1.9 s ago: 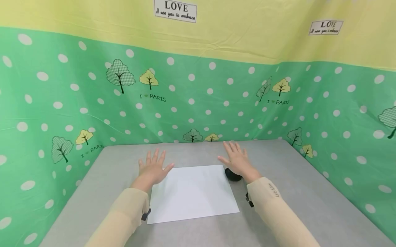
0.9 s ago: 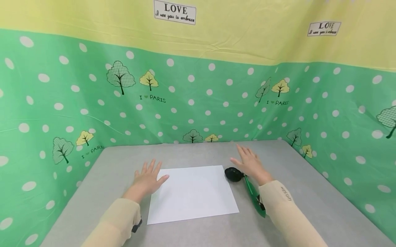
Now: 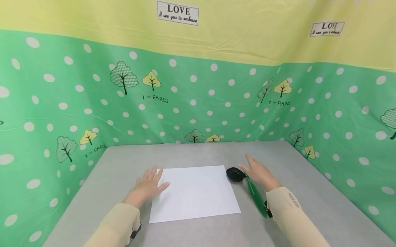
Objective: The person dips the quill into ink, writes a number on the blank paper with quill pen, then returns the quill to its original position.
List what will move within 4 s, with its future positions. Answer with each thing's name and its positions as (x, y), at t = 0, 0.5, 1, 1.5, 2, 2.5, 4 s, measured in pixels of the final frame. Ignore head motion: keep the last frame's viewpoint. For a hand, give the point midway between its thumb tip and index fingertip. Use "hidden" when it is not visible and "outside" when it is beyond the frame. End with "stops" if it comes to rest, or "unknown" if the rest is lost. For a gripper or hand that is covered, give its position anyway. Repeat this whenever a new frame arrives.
left hand: (161, 178) (161, 185) (163, 191) (166, 195) (169, 199) (169, 200) unknown
right hand: (241, 159) (242, 164) (245, 171) (247, 175) (248, 179) (247, 181) (247, 189)

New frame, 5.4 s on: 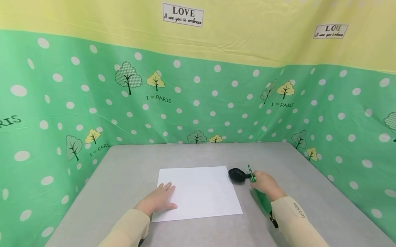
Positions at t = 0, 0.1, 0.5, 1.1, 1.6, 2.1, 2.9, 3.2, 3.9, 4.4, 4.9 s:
green feather quill pen: (259, 191) (259, 191) (261, 191) (261, 188) (260, 186) (259, 185) (255, 184) (253, 184) (244, 177) (247, 177) (255, 162)
right hand: (252, 183) (252, 183) (252, 182) (253, 178) (252, 177) (251, 170) (247, 176) (246, 175) (248, 170) (250, 172) (248, 167)

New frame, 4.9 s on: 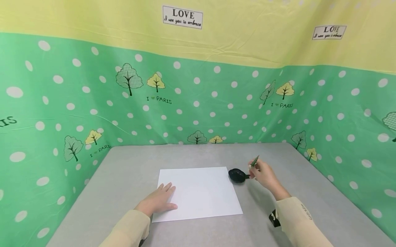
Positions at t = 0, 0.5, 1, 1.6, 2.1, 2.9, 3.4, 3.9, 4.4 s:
green feather quill pen: (255, 162) (258, 157) (256, 158) (246, 161) (231, 160) (220, 160) (216, 162) (212, 161) (210, 161)
right hand: (248, 167) (247, 164) (244, 164) (232, 168) (219, 167) (209, 168) (205, 168) (202, 167) (201, 167)

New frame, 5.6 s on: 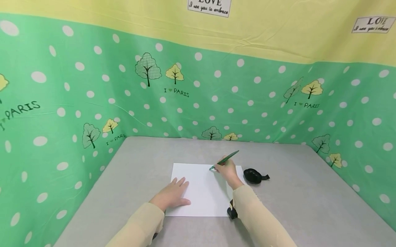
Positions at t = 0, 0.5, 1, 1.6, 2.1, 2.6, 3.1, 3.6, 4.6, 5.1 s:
green feather quill pen: (225, 160) (224, 161) (224, 161) (224, 162) (224, 163) (224, 163) (224, 164) (224, 165) (224, 168) (225, 169)
right hand: (215, 166) (213, 168) (213, 169) (214, 169) (214, 171) (214, 172) (213, 172) (214, 173) (214, 176) (214, 177)

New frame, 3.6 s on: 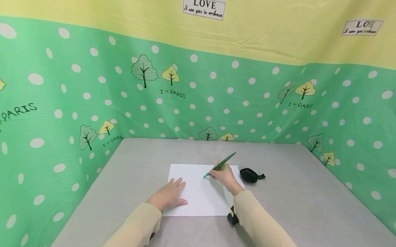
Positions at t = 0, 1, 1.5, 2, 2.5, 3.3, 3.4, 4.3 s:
green feather quill pen: (220, 165) (220, 167) (221, 169) (222, 170) (222, 171) (223, 174) (223, 174) (224, 177)
right hand: (210, 173) (210, 176) (210, 177) (211, 179) (211, 180) (212, 183) (212, 183) (213, 187)

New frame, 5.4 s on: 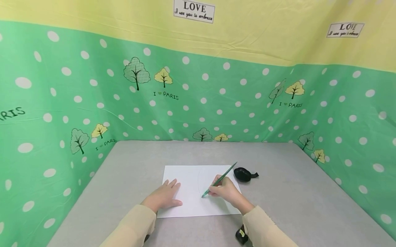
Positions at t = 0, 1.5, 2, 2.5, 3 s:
green feather quill pen: (220, 180) (224, 184) (225, 185) (228, 185) (230, 185)
right hand: (209, 190) (213, 195) (215, 196) (217, 197) (219, 197)

